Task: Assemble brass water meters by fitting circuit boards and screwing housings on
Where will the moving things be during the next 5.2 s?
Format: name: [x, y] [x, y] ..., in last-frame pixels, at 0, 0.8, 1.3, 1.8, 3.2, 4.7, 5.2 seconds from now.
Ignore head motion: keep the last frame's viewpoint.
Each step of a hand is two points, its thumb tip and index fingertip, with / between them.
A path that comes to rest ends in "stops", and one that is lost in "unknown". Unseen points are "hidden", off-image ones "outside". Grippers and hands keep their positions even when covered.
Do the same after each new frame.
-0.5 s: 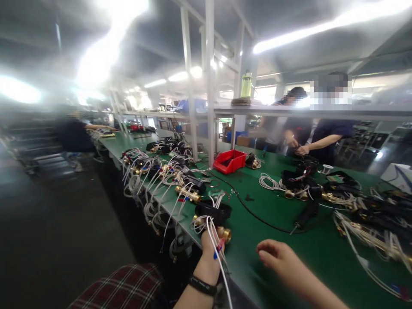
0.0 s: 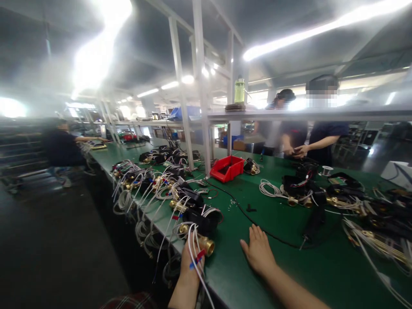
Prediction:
brass water meter with black housing: [200, 230] [206, 217] [209, 220] [211, 215] stops
small screws and black clips: [241, 207] [241, 207] [241, 207] [241, 207] [261, 195] [280, 211] [280, 211]
left hand: [199, 229]/[199, 230] [212, 232]/[206, 226] [214, 236]/[206, 237] [230, 237]/[222, 226] [289, 224]/[293, 229] [280, 215]/[286, 217] [275, 220]/[279, 223]
right hand: [243, 241]/[251, 228] [224, 206]/[224, 203] [273, 260]/[265, 256] [328, 303]/[313, 295] [254, 201]/[261, 195] [263, 224]/[261, 209] [280, 288]/[273, 273]

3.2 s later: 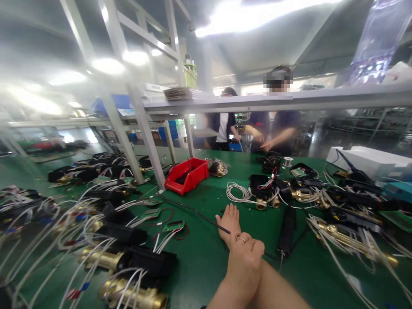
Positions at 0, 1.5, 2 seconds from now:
small screws and black clips: [227, 209] [248, 231] [248, 231]
left hand: [259, 250]/[265, 258] [248, 241]/[255, 242] [243, 246]/[249, 248]
right hand: [219, 216]/[228, 206] [230, 251]/[226, 231] outside

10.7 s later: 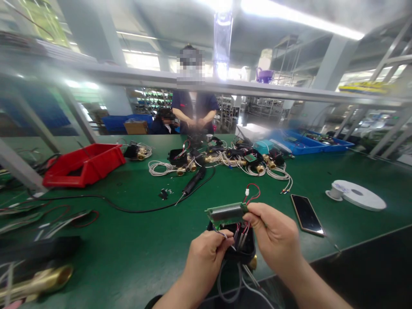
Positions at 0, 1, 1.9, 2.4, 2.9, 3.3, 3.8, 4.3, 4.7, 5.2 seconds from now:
brass water meter with black housing: [234, 243] [237, 243] [231, 244] [200, 243] [196, 257] [193, 259] [232, 232] [221, 230] [225, 229] [226, 228]
left hand: [230, 238]/[234, 238] [232, 248]/[223, 231] unknown
right hand: [249, 214]/[245, 213] [239, 199]/[239, 203] [232, 197]/[234, 201] [226, 226]/[226, 229] [222, 237]/[219, 243] [222, 247]/[221, 251] [240, 242]/[236, 228] [227, 233]/[219, 225] [226, 254]/[226, 256] [232, 240]/[232, 244]

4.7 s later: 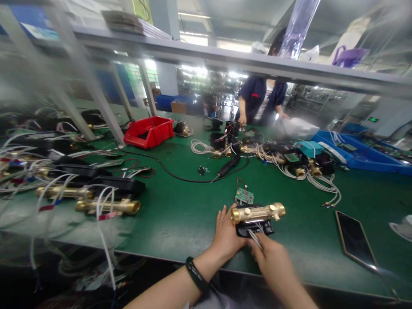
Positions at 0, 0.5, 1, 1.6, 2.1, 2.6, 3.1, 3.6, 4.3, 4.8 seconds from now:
left hand: [249, 242]/[242, 210] [249, 243]/[242, 210] [249, 242]/[243, 210] [249, 242]/[243, 210] [248, 242]/[243, 211] [249, 241]/[245, 211] [249, 243]/[244, 210] [250, 233]/[248, 213] stops
right hand: [253, 240]/[252, 242] [262, 230]/[261, 233] [259, 229]/[259, 232] [260, 237]/[258, 244] [262, 242]/[259, 247] [260, 237]/[260, 246] [261, 241]/[260, 251] [262, 250]/[254, 243] [265, 238]/[265, 244] [262, 248]/[258, 249]

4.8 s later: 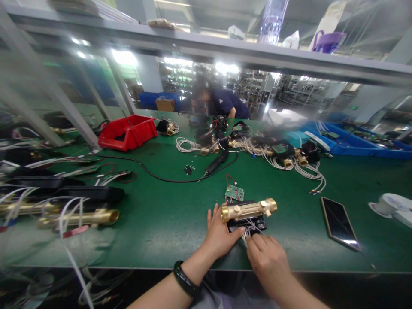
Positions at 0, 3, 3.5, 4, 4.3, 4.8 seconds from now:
brass water meter with black housing: [248, 215] hidden [238, 222] [234, 225] [236, 227] [241, 224]
right hand: [251, 244]/[247, 245] [181, 168]/[185, 167] [178, 159]/[180, 156] [239, 213]/[233, 200] [248, 231]/[243, 228] [243, 247]/[234, 242]

